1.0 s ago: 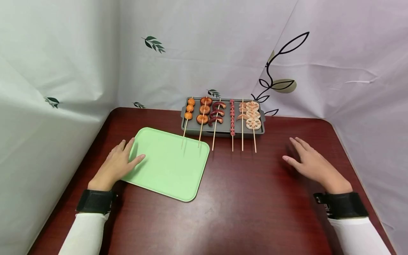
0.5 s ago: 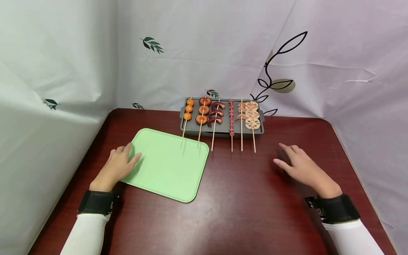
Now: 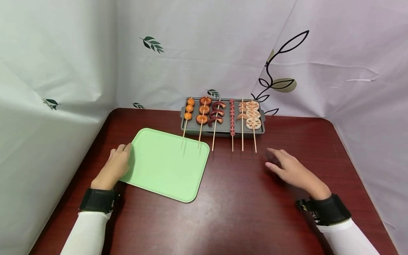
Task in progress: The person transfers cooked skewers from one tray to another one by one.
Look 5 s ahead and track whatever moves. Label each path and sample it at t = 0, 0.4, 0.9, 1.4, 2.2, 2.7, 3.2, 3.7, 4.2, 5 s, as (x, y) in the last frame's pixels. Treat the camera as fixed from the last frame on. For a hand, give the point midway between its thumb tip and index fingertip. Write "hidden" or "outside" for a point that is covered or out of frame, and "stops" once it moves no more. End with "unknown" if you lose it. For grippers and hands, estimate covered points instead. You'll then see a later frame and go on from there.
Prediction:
light green plastic tray: (166, 164) (166, 164) (171, 165) (184, 168) (198, 170) (205, 171) (213, 171) (218, 171) stops
left hand: (126, 152) (125, 152) (129, 156) (142, 158) (157, 163) (165, 165) (172, 165) (177, 163) stops
right hand: (269, 157) (265, 159) (259, 161) (252, 165) (245, 168) (250, 169) (257, 169) (262, 169) (263, 162) (259, 149)

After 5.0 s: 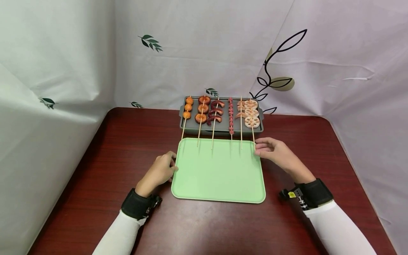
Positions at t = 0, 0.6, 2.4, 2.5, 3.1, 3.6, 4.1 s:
lotus root slice skewer: (252, 120) (252, 121) (254, 128) (254, 129) (258, 134) (258, 143) (258, 151)
right hand: (258, 147) (254, 142) (257, 156) (258, 158) (260, 165) (261, 175) (262, 185)

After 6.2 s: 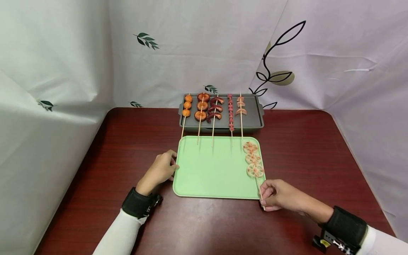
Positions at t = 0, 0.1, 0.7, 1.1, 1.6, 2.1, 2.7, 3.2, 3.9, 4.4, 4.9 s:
right hand: (263, 203) (262, 203) (263, 203) (265, 203) (264, 194) (257, 171) (255, 145) (250, 137) (244, 134) stops

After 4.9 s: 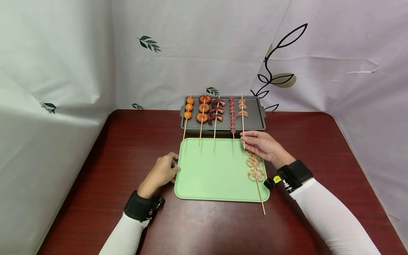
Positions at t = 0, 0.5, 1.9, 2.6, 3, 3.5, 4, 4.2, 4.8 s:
pale shrimp skewer: (243, 118) (243, 119) (248, 134) (248, 150) (249, 156) (247, 164) (244, 169) stops
right hand: (244, 136) (244, 139) (251, 164) (253, 181) (255, 189) (254, 196) (252, 201) stops

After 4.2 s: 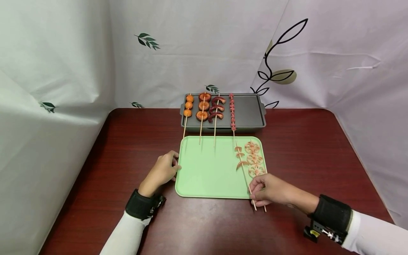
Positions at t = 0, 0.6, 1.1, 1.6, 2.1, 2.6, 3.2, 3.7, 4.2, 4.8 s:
right hand: (252, 199) (250, 198) (250, 198) (249, 195) (250, 178) (247, 158) (240, 141) (235, 140) stops

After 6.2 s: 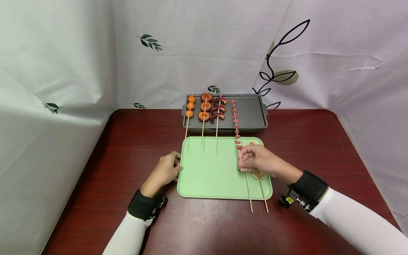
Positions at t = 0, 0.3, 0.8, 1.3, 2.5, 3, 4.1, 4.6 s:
small red meat pieces skewer: (237, 131) (237, 136) (238, 146) (236, 158) (234, 167) (234, 167) (234, 170) (234, 171)
right hand: (241, 165) (241, 171) (243, 183) (242, 195) (239, 200) (239, 197) (239, 200) (242, 194)

